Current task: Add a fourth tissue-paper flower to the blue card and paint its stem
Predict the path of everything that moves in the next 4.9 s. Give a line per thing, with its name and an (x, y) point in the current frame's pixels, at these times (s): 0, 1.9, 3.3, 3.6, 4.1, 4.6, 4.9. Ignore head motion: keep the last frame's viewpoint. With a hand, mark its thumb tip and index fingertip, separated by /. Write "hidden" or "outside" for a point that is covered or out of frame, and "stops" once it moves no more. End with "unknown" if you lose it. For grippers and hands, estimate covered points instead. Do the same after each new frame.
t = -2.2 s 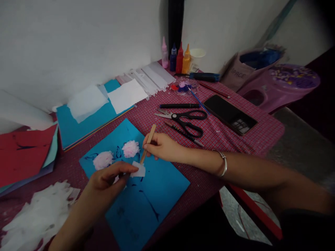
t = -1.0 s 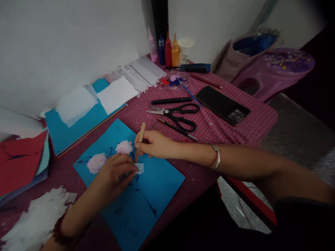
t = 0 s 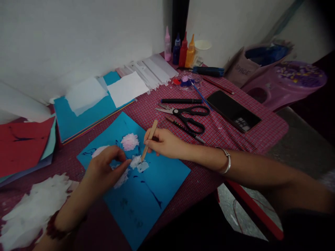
wooden craft stick: (149, 141) (151, 137) (160, 143) (158, 145) (157, 142) (158, 142) (155, 145)
white tissue-paper square: hidden (111, 185) (144, 164) (139, 164) stops
left hand: (128, 159)/(123, 163) (109, 192)/(110, 189) (145, 195)/(151, 191) (155, 209)/(158, 196) (152, 208)/(159, 197) (131, 191)/(142, 183) (134, 169)/(141, 164)
right hand: (145, 143)/(146, 145) (147, 138)/(148, 138) (155, 148)/(156, 149) (153, 149)/(152, 151) (152, 143)/(154, 144) (152, 145)/(153, 147) (149, 149)/(151, 155)

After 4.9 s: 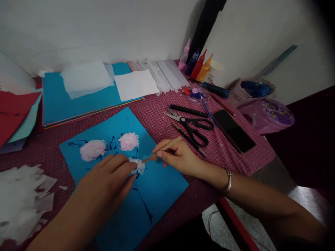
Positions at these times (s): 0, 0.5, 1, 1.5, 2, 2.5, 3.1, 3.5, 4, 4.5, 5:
wooden craft stick: (162, 150) (159, 153) (167, 145) (163, 151) (165, 147) (164, 151) (169, 146) (166, 147) stops
left hand: (134, 173)/(141, 169) (140, 161)/(142, 166) (139, 162)/(139, 167) (134, 162)/(135, 163) (132, 169)/(131, 174) (135, 159)/(133, 164) (134, 164)/(138, 169) (135, 161)/(138, 163) (136, 160)/(138, 164) (141, 168)/(142, 171) (138, 159)/(138, 164)
right hand: (155, 154)/(155, 160) (156, 156)/(154, 162) (162, 146)/(162, 147) (158, 153)/(157, 154) (160, 149)/(159, 149) (159, 153)/(159, 153) (163, 147)/(163, 149) (161, 150)/(161, 152) (162, 150)/(163, 151) (162, 149)/(163, 151) (161, 149)/(160, 149)

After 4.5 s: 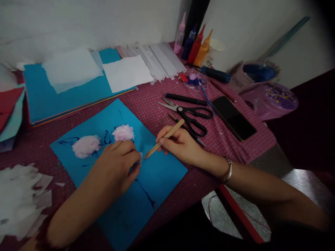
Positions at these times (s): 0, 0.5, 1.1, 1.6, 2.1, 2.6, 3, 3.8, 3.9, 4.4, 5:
wooden craft stick: (164, 139) (162, 139) (162, 137) (163, 136) (162, 137) (153, 133) (154, 128) (159, 128) stops
white tissue-paper square: (140, 157) (136, 154) (136, 154) (135, 154) (134, 155) (129, 157) hidden hidden hidden hidden hidden
left hand: (137, 162)/(139, 164) (134, 153)/(134, 157) (132, 151)/(132, 155) (131, 151)/(131, 156) (132, 150)/(133, 155) (61, 146)/(83, 136) (20, 180)/(33, 175) (39, 191)/(45, 195) (35, 189)/(42, 193) (45, 182)/(46, 191) (44, 173)/(41, 180)
right hand: (157, 141)/(159, 143) (156, 141)/(155, 141) (157, 138)/(156, 139) (159, 137)/(157, 139) (157, 139)/(155, 143) (149, 136)/(149, 137) (147, 129)/(151, 131) (154, 127)/(153, 131) stops

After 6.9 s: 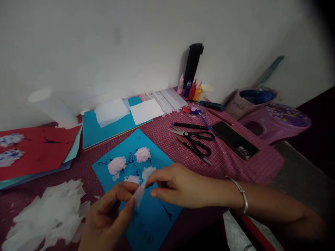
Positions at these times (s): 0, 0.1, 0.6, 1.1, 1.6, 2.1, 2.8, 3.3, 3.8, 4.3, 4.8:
wooden craft stick: hidden hidden hidden (169, 181) (173, 164) (169, 173) (170, 162) (175, 152) (180, 161) (174, 169) (175, 172)
white tissue-paper square: (139, 194) (142, 198) (145, 203) (148, 193) (138, 187) (147, 183) (125, 172) (137, 176) (146, 187) (152, 177) (150, 176)
left hand: (134, 196)/(131, 205) (136, 203)/(134, 212) (142, 207)/(142, 219) (139, 191)/(142, 188) (139, 186)/(133, 189) (146, 182)/(142, 184) (135, 174)/(127, 180) (143, 176)/(139, 171) (149, 188)/(148, 190) (155, 177)/(150, 180) (147, 177)/(148, 174)
right hand: (153, 193)/(147, 191) (148, 202)/(144, 196) (147, 205)/(145, 206) (151, 191)/(151, 197) (156, 176)/(154, 180) (155, 180)/(153, 181) (165, 168)/(157, 168) (170, 150)/(163, 154) (175, 157)/(174, 168) (172, 166)/(173, 177) (170, 171)/(170, 181)

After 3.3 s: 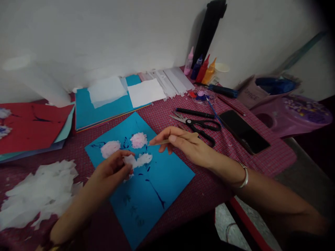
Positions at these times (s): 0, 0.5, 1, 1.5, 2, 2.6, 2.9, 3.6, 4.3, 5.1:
wooden craft stick: (173, 140) (178, 151) (171, 159) (170, 163) (178, 158) (172, 163) (167, 166) (162, 171) (157, 162) (161, 156)
white tissue-paper square: (130, 162) (139, 174) (146, 165) (145, 163) (137, 163) (147, 164) (147, 166) (145, 162) (142, 158) (142, 158)
left hand: (136, 164)/(132, 157) (141, 176)/(141, 177) (149, 165)/(144, 168) (141, 164)/(143, 161) (135, 162)/(131, 167) (145, 164)/(145, 167) (145, 163)/(145, 166) (140, 183)/(144, 186) (152, 203)/(157, 194) (154, 203)/(157, 194)
right hand: (167, 137)/(159, 142) (172, 146)/(170, 159) (168, 156)/(168, 168) (165, 161)/(164, 171) (171, 156)/(171, 168) (167, 162)/(167, 172) (163, 167)/(162, 174) (157, 172)/(159, 177) (153, 160)/(154, 168) (157, 152)/(159, 162)

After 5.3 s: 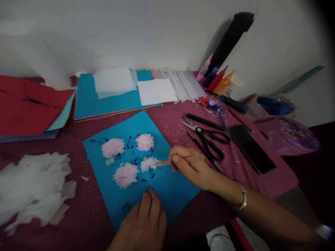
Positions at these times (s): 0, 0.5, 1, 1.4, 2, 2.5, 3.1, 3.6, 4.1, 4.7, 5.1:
wooden craft stick: (173, 162) (186, 156) (184, 158) (187, 160) (186, 162) (167, 173) (170, 168) (175, 167) (173, 159) (175, 173) (177, 171)
white tissue-paper square: hidden hidden (34, 192) (26, 213) outside (132, 195) (145, 183) (137, 171) (152, 176) (154, 168) (156, 165)
left hand: (159, 214)/(161, 202) (80, 206)/(85, 204) (26, 196)/(29, 200) (39, 205)/(40, 204) outside (122, 190)/(114, 198) (139, 176)/(133, 177) (137, 164)/(133, 165) (150, 171)/(147, 176) (147, 164)/(148, 167) (146, 154)/(143, 153)
right hand: (176, 157)/(174, 169) (177, 150)/(179, 167) (177, 152)/(179, 168) (178, 153)/(181, 172) (177, 156)/(181, 174) (156, 197)/(160, 184) (163, 181)/(162, 176) (176, 169)/(172, 171) (172, 162)/(168, 163) (179, 173)/(174, 181) (176, 173)/(173, 179)

